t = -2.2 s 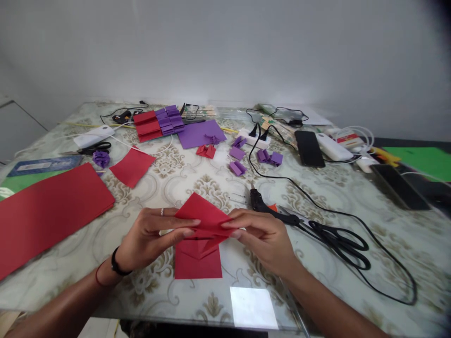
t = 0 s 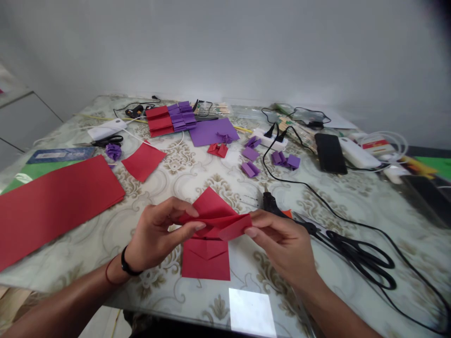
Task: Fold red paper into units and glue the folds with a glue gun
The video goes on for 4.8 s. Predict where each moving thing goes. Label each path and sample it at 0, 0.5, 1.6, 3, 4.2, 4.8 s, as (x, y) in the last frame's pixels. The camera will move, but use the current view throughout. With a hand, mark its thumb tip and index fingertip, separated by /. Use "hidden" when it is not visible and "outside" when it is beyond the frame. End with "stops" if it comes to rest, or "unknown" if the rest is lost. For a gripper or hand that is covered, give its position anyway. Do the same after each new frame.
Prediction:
partly folded red paper: (214, 217) (220, 215) (213, 219) (222, 211) (219, 241) (221, 248)
left hand: (204, 224)/(196, 218) (199, 212)/(194, 210) (209, 226)/(206, 230) (201, 214)/(201, 194) (211, 243)/(221, 233) (214, 249)/(237, 238)
right hand: (242, 226)/(243, 231) (241, 221)/(245, 232) (230, 225)/(224, 232) (242, 213)/(249, 224) (231, 245)/(232, 243) (241, 246)/(238, 244)

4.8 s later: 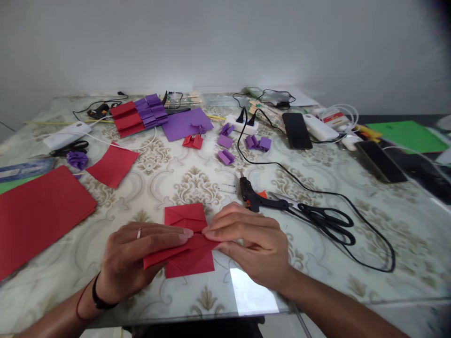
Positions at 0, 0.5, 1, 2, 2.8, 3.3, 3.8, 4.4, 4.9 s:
partly folded red paper: (185, 250) (183, 262) (181, 255) (189, 220) (193, 216) (197, 217) (198, 218) (203, 213) (203, 214)
right hand: (208, 241)/(202, 242) (213, 241)/(215, 230) (213, 236)/(208, 235) (193, 227)/(200, 237) (196, 223)/(198, 226) (194, 228)/(196, 233) (196, 225)/(198, 231) (201, 221)/(201, 226) (201, 223)/(204, 230)

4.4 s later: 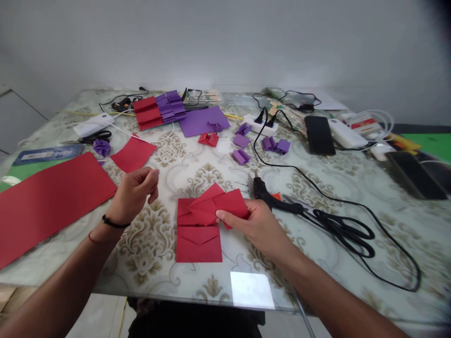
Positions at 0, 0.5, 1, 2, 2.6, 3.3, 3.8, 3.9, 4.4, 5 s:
partly folded red paper: (217, 205) (217, 206) (215, 207) (214, 211) (213, 212) (206, 210) (212, 226) (212, 225) (209, 220) (199, 206)
left hand: (160, 173)/(153, 190) (169, 176)/(167, 185) (155, 170)/(150, 186) (164, 170)/(159, 184) (192, 218)/(194, 195) (204, 219)/(200, 226) (207, 227)/(193, 233) (208, 230)/(192, 239) (201, 231)/(190, 238) (196, 217)/(193, 226)
right hand: (215, 211)/(214, 217) (215, 214)/(216, 221) (213, 217)/(225, 228) (213, 218)/(225, 229) (213, 219)/(219, 227) (212, 219)/(212, 211) (212, 230)/(208, 219) (212, 233)/(207, 224) (221, 227)/(224, 221) (238, 194)/(238, 204)

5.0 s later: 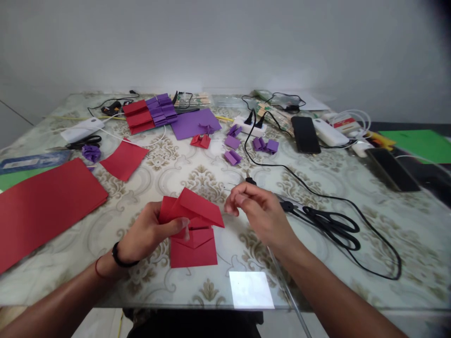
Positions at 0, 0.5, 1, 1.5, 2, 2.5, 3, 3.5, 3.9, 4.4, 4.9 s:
partly folded red paper: (192, 209) (193, 234) (193, 237) (193, 237) (193, 197) (177, 212) (191, 219) (196, 218) (199, 212) (205, 204) (202, 214)
left hand: (189, 221)/(186, 230) (180, 224)/(196, 212) (181, 231)/(199, 217) (188, 238)/(204, 229) (185, 212)/(161, 192) (196, 226)/(200, 224) (197, 234)/(198, 232) (197, 232)/(197, 223) (185, 218)/(187, 213) (175, 208)/(170, 210) (200, 228)/(199, 233)
right hand: (229, 196)/(230, 206) (225, 235)/(226, 227) (225, 236)/(227, 230) (220, 230)/(220, 228) (223, 202)/(224, 207) (209, 226)/(212, 226) (201, 238)/(206, 241) (201, 238)/(211, 244) (203, 240)/(218, 239) (210, 232)/(229, 233) (200, 240)/(217, 240)

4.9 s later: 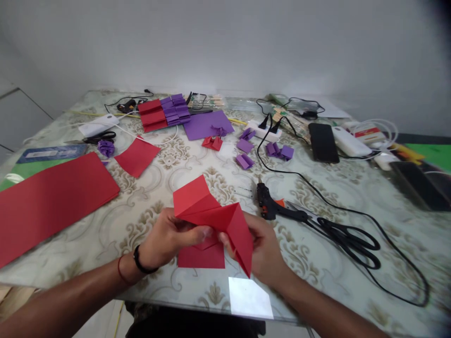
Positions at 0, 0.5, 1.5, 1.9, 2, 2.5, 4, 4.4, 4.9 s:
partly folded red paper: (215, 216) (212, 216) (207, 208) (210, 197) (218, 197) (207, 216) (212, 216) stops
left hand: (213, 229)/(211, 234) (213, 230)/(213, 223) (204, 218)/(204, 216) (183, 200)/(178, 200) (175, 189)/(171, 192) (195, 216)/(203, 215) (197, 231)/(207, 218) (196, 229)/(204, 217) (197, 230)/(209, 217)
right hand: (212, 242)/(229, 243) (215, 239)/(226, 239) (218, 224)/(225, 236) (229, 219)/(235, 230) (232, 217)/(237, 227) (230, 222)/(217, 212) (234, 216)/(226, 209) (235, 220)/(233, 216) (233, 223)/(233, 216)

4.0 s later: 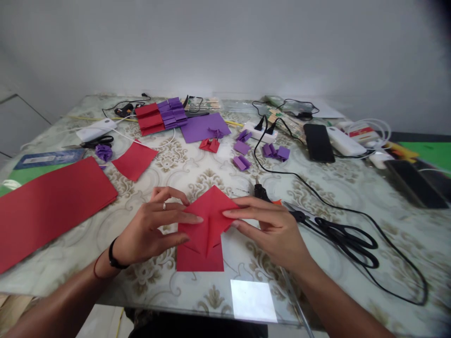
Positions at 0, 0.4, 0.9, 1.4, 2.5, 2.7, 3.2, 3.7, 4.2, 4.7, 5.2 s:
partly folded red paper: (209, 219) (211, 219) (208, 217) (203, 211) (200, 217) (205, 214) (197, 216) (195, 215) (209, 212) (191, 247) (187, 258)
left hand: (194, 234)/(204, 221) (193, 232)/(201, 221) (194, 234)/(205, 220) (193, 215)/(182, 225) (199, 236)/(199, 224) (199, 230)/(202, 225) (196, 224)/(191, 228) (198, 220)/(187, 215) (171, 197)/(192, 195) (195, 233)/(200, 236) (204, 243)/(193, 261)
right hand: (231, 218)/(223, 212) (232, 223)/(229, 218) (230, 225)/(229, 218) (227, 218)/(232, 209) (226, 218)/(227, 211) (225, 219)/(225, 215) (226, 222)/(226, 227) (221, 221)/(218, 227) (232, 210)/(228, 218) (220, 231)/(212, 232) (214, 241)/(209, 247)

